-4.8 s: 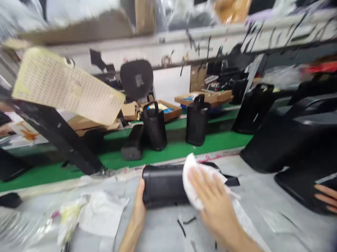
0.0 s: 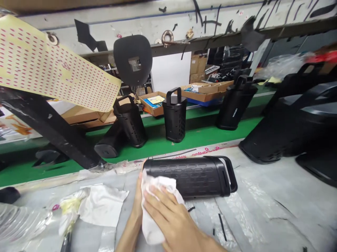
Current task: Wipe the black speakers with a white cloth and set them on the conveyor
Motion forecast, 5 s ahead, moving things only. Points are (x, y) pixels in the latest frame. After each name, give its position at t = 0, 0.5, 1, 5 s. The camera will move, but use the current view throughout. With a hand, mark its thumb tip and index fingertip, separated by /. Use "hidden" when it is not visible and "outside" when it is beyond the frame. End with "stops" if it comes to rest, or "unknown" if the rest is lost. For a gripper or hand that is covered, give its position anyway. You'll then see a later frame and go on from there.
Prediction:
white wiping cloth: (157, 206) (235, 168) (264, 187) (330, 131)
right hand: (158, 226)/(146, 205) (237, 156)/(238, 163) (258, 174)/(255, 190) outside/(307, 123)

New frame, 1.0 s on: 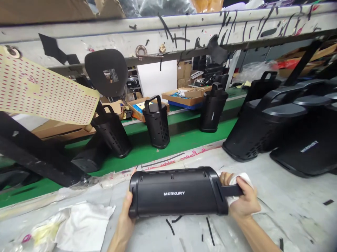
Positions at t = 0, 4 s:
white wiping cloth: (241, 186) (282, 132)
right hand: (235, 175)/(235, 190) (290, 105)/(267, 125)

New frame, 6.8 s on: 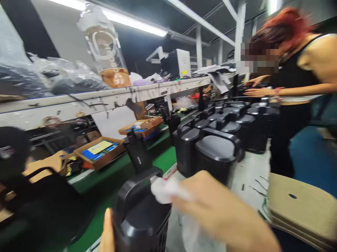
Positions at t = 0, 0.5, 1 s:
white wiping cloth: (176, 200) (144, 173) (125, 158)

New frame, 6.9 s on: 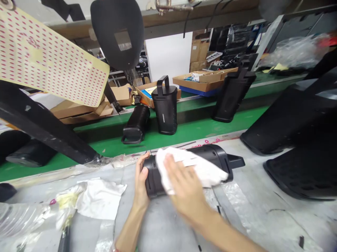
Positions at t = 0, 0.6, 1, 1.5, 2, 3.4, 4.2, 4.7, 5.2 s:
white wiping cloth: (190, 168) (162, 182) (235, 161) (230, 159) (187, 169) (163, 178) (214, 163) (179, 173) (260, 187)
black speaker with handle: (190, 170) (190, 169) (189, 171) (187, 170) (190, 169) (192, 168) (187, 170) (189, 175) (196, 192)
left hand: (145, 165)/(147, 157) (146, 166)/(148, 157) (147, 168)/(148, 157) (146, 167)/(148, 157) (145, 166)/(148, 154) (147, 166)/(149, 154) (147, 166)/(149, 153) (147, 170)/(149, 160) (141, 177)/(147, 167)
right hand: (175, 183)/(164, 163) (171, 204)/(156, 184) (237, 150)/(231, 157) (225, 156)/(219, 149) (184, 195)/(170, 175) (168, 196)/(154, 178) (212, 173)/(211, 152) (187, 186)/(174, 164) (259, 170)/(242, 172)

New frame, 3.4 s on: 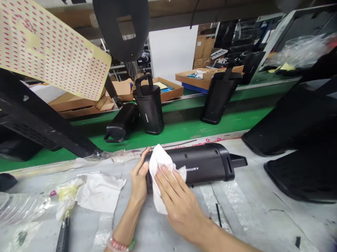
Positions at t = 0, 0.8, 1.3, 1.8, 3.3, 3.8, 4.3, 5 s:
white wiping cloth: (162, 175) (215, 161) (179, 171) (260, 187) hidden (236, 147) (232, 148) (163, 196)
black speaker with handle: (192, 166) (187, 168) (189, 172) (196, 190) (193, 187) (182, 173) (184, 185) hidden
left hand: (147, 162)/(149, 151) (147, 162)/(149, 150) (147, 166)/(149, 157) (140, 173)/(146, 163) (134, 178)/(143, 170) (123, 184)/(136, 167) (138, 184)/(139, 170) unknown
right hand: (167, 192)/(154, 174) (213, 172)/(213, 151) (187, 184)/(174, 161) (261, 169)/(242, 171) unknown

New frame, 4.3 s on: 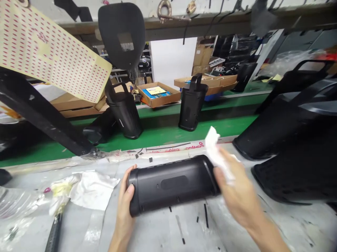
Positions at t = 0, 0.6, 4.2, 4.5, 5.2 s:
white wiping cloth: (217, 150) (153, 193) (188, 155) (184, 187) (207, 185)
black speaker with handle: (174, 184) hidden (184, 170) (171, 167) (168, 173)
right hand: (216, 167)/(210, 149) (148, 221)/(135, 195) (187, 186)/(172, 157) (216, 219)/(204, 180) (218, 173)/(205, 179)

